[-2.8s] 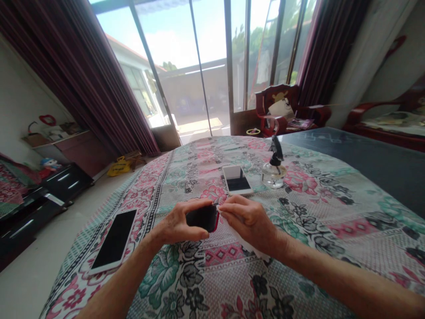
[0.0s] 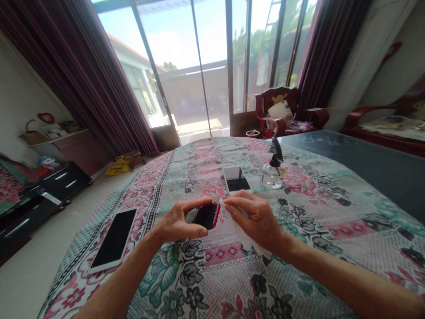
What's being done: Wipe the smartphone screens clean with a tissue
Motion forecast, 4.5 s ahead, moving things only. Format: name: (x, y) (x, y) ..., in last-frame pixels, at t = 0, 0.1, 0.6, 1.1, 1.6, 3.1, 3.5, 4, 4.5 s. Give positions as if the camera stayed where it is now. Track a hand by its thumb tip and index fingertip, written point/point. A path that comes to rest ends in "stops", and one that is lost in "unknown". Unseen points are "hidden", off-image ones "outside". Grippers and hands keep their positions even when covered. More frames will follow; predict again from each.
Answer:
red-edged smartphone: (201, 217) (201, 218) (201, 217) (198, 216) (189, 244) (193, 232) (192, 226) stops
white tissue: (248, 241) (247, 244) (253, 249) hidden hidden hidden hidden (252, 258) (211, 223)
left hand: (202, 232)/(211, 201) (204, 233)/(211, 201) (208, 232)/(213, 206) (208, 223)/(200, 206) (190, 209)/(178, 202) (197, 251)/(204, 221) (198, 248)/(208, 213) (198, 244)/(207, 213) (201, 244)/(209, 212)
right hand: (229, 206)/(222, 205) (227, 210)/(219, 209) (226, 215)/(220, 217) (229, 223)/(230, 229) (227, 222)/(230, 229) (226, 224)/(223, 222) (224, 224)/(226, 230) (220, 219)/(213, 221) (217, 223)/(210, 224)

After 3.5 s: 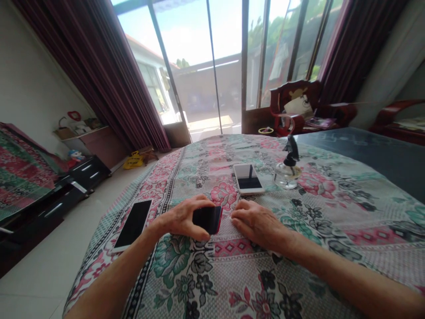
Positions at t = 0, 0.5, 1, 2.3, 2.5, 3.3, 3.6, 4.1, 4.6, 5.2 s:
white tissue: hidden (264, 252) (223, 216) (262, 256) (259, 260) (252, 254) (252, 254) (252, 252) (253, 253) (252, 256)
right hand: (235, 219)/(235, 226) (231, 214)/(223, 215) (227, 218)/(221, 218) (229, 214)/(224, 214) (229, 217)/(224, 216) (230, 217)/(225, 218) stops

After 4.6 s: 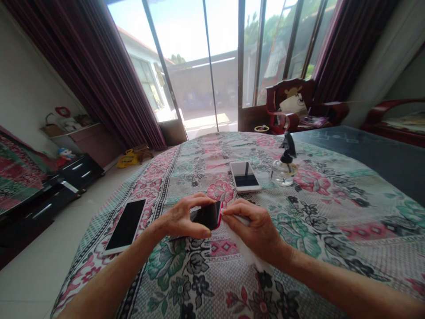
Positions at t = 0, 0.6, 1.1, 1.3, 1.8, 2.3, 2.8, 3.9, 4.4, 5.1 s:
red-edged smartphone: (204, 216) (203, 218) (209, 229) (206, 225) (204, 217) (205, 212) (205, 227) (205, 215) (207, 213) (237, 175)
white tissue: (251, 255) (251, 258) (256, 239) (264, 247) (266, 248) (263, 269) stops
left hand: (210, 236)/(218, 207) (210, 239)/(218, 208) (214, 253)/(223, 219) (212, 244)/(218, 212) (209, 244)/(212, 202) (204, 229)/(204, 202) (199, 213)/(205, 207) (198, 212)/(205, 209) (200, 210)/(205, 208) (228, 176)/(234, 171)
right hand: (226, 217)/(222, 218) (225, 220)/(221, 220) (233, 208)/(229, 210) (236, 220)/(229, 218) (237, 217)/(233, 220) (228, 223)/(232, 237) (226, 219)/(225, 221) (230, 212)/(223, 207) (231, 212)/(225, 206) (253, 174)/(250, 171)

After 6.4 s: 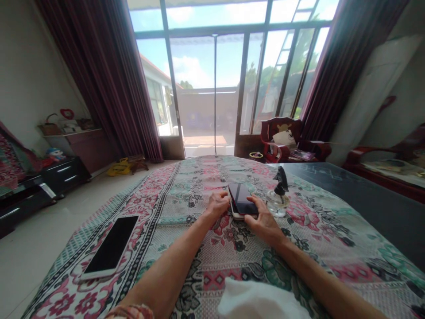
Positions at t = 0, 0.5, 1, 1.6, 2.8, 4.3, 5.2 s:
white smartphone: (112, 245) (112, 245) (112, 245) (112, 245) (159, 233) (214, 243) (216, 244)
left hand: (231, 200)/(235, 200) (234, 203)/(238, 204) (230, 203)/(237, 203) (187, 192)/(191, 190) (160, 221)/(161, 225) (200, 226)/(207, 219) (201, 230)/(208, 221)
right hand: (248, 214)/(246, 197) (246, 219)/(243, 198) (244, 213)/(243, 194) (210, 219)/(200, 207) (167, 225)/(168, 221) (233, 240)/(230, 236) (234, 241)/(230, 239)

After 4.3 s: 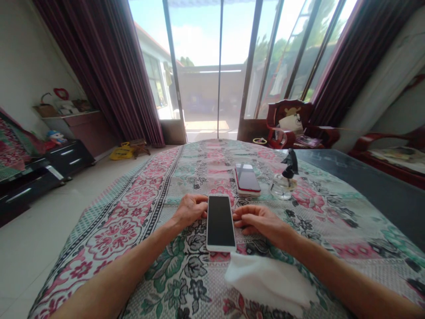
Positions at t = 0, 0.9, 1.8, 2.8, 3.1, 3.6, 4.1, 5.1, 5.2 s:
white tissue: (269, 282) (269, 282) (237, 274) (220, 232) (220, 233) (213, 208) (216, 220) (215, 202) (216, 203)
right hand: (240, 219)/(236, 215) (241, 220)/(236, 218) (258, 282)/(243, 282) (227, 234)/(221, 236) (225, 234)/(221, 241) (217, 209)/(214, 213) (220, 215)/(219, 221) (221, 201)/(221, 207) (223, 203)/(222, 209)

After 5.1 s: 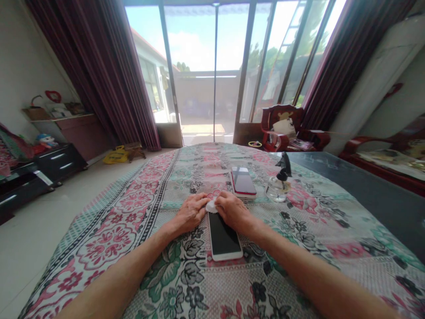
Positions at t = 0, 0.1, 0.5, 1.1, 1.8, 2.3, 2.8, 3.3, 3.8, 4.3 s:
white tissue: (212, 206) (213, 207) (210, 229) (211, 228) (210, 237) (213, 220) (214, 216) (213, 225) (218, 228) (210, 207)
right hand: (218, 205)/(218, 212) (219, 208)/(218, 213) (219, 227)/(217, 230) (223, 227)/(217, 226) (220, 235)/(218, 238) (224, 219)/(219, 223) (224, 216)/(219, 220) (222, 222)/(221, 228) (225, 224)/(225, 230) (217, 209)/(213, 212)

